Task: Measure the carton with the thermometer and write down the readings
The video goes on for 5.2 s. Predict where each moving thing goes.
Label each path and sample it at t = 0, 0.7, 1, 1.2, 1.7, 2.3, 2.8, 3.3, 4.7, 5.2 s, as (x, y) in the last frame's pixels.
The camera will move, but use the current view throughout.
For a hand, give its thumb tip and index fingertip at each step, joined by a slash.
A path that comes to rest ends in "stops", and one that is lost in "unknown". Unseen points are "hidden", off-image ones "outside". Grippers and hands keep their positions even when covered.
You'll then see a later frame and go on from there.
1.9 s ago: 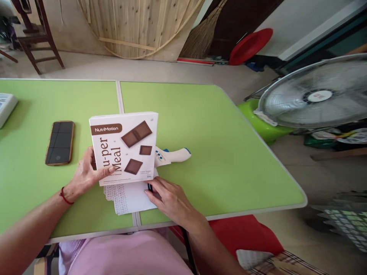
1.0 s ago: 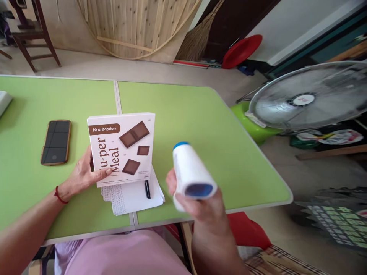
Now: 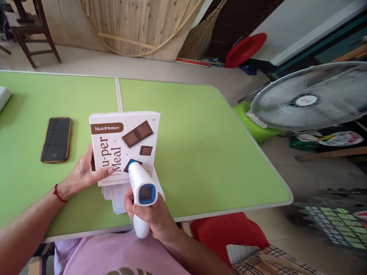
white NutriMotion carton: (124, 148) (125, 148) (125, 148) (125, 148) (125, 149) (124, 149) (118, 140) (111, 130) (118, 129) (118, 129)
white and blue infrared thermometer: (142, 195) (142, 195) (142, 196) (143, 196) (155, 172) (162, 158) (156, 156) (156, 156) (163, 158) (163, 158)
black pen: (148, 188) (148, 188) (148, 188) (148, 188) (148, 188) (148, 188) (148, 188) (148, 188) (158, 176) (151, 176)
right hand: (128, 209)/(131, 209) (130, 209)/(134, 209) (129, 210)/(134, 211) (130, 212)/(127, 201) unknown

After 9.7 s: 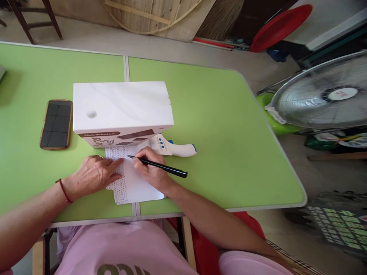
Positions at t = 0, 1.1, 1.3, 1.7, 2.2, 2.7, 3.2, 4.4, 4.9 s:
white NutriMotion carton: (122, 113) (122, 113) (120, 117) (116, 130) (124, 141) (129, 141) stops
white and blue infrared thermometer: (171, 148) (171, 148) (171, 148) (165, 147) hidden (145, 205) (143, 203) (144, 202) (186, 186)
black pen: (158, 165) (154, 186) stops
left hand: (120, 174)/(121, 161) (106, 153)/(73, 130) (110, 147)/(94, 122) (108, 149)/(103, 131) (115, 156)/(106, 138) (116, 158)/(108, 140) (116, 158)/(109, 142) stops
right hand: (134, 158)/(138, 164) (169, 158)/(158, 139) (172, 155)/(161, 140) (167, 154)/(160, 144) (176, 227)/(152, 193) (133, 209)/(125, 193) (129, 210)/(128, 208) (129, 211)/(127, 203) (159, 203)/(157, 179)

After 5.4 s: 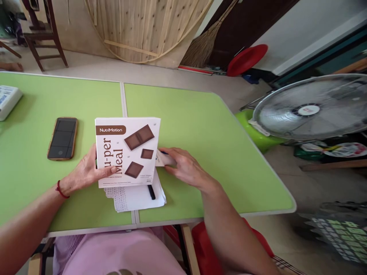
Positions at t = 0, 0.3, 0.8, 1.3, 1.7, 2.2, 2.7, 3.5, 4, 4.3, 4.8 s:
white NutriMotion carton: (127, 152) (119, 142) (113, 126) (117, 125) stops
black pen: (151, 191) (151, 191) (151, 191) (152, 175) (197, 178) (157, 176) (157, 171) (150, 174) stops
left hand: (117, 168)/(112, 147) (111, 160)/(105, 142) (107, 150)/(92, 132) (128, 192)/(133, 183) (137, 197)/(147, 189) (157, 242)/(173, 225) (130, 197)/(127, 180) (129, 202)/(128, 179) stops
right hand: (167, 165)/(156, 151) (165, 162)/(154, 149) (149, 175)/(144, 174) (153, 178)/(137, 170) (183, 188)/(190, 166) (136, 174)/(135, 170) (133, 169)/(138, 172) (130, 170)/(134, 175) stops

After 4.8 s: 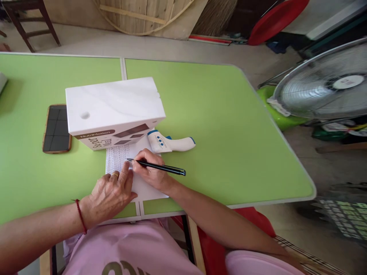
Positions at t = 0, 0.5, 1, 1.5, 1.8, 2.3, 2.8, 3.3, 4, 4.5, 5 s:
white NutriMotion carton: (114, 112) (114, 112) (114, 112) (114, 112) (114, 112) (114, 112) (114, 112) (114, 112) (112, 119) (118, 126) (123, 130)
black pen: (157, 166) (158, 165) (158, 165) (160, 164) (161, 164) (160, 163) (159, 164) (163, 164) (145, 178) (118, 175) (118, 175)
left hand: (131, 191)/(129, 170) (131, 191)/(129, 171) (130, 191)/(128, 171) (131, 191)/(128, 173) (131, 191)/(128, 173) (130, 190)/(128, 172) (130, 190)/(128, 172) (130, 191)/(128, 173) (112, 147)/(70, 111) (110, 145)/(96, 126) (112, 146)/(105, 132)
right hand: (134, 160)/(138, 166) (134, 159)/(138, 164) (135, 160)/(139, 164) (137, 158)/(141, 163) (136, 159)/(141, 164) (136, 158)/(140, 163) (136, 158)/(139, 163) (138, 158)/(141, 162) (153, 163)/(139, 159) (147, 168)/(143, 167) (171, 154)/(161, 141)

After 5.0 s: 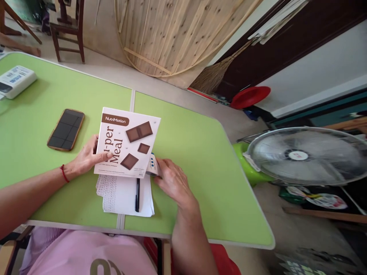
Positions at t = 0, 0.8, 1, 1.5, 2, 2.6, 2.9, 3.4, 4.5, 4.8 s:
white NutriMotion carton: (126, 143) (129, 144) (130, 144) (130, 144) (129, 144) (129, 142) (128, 143) (128, 141) (130, 128) (132, 130)
white and blue infrared thermometer: (155, 166) (134, 192) (134, 191) (134, 190) (134, 189) (135, 189) (135, 190) (156, 200) (163, 175) (163, 175)
black pen: (138, 193) (138, 193) (138, 193) (138, 193) (138, 193) (138, 193) (138, 193) (138, 193) (119, 181) (158, 202)
left hand: (113, 153)/(109, 141) (116, 156)/(112, 140) (117, 157)/(112, 141) (117, 157)/(112, 142) (116, 157)/(112, 140) (117, 156)/(112, 139) (116, 159)/(113, 140) (115, 159)/(113, 139) (114, 152)/(108, 122) (113, 177)/(116, 171)
right hand: (161, 177)/(154, 163) (130, 201)/(125, 186) (129, 199)/(123, 184) (129, 198)/(123, 186) (130, 198)/(123, 185) (128, 198)/(123, 184) (127, 201)/(124, 194) (157, 211)/(150, 189) (137, 181)/(127, 179) (151, 187)/(146, 188)

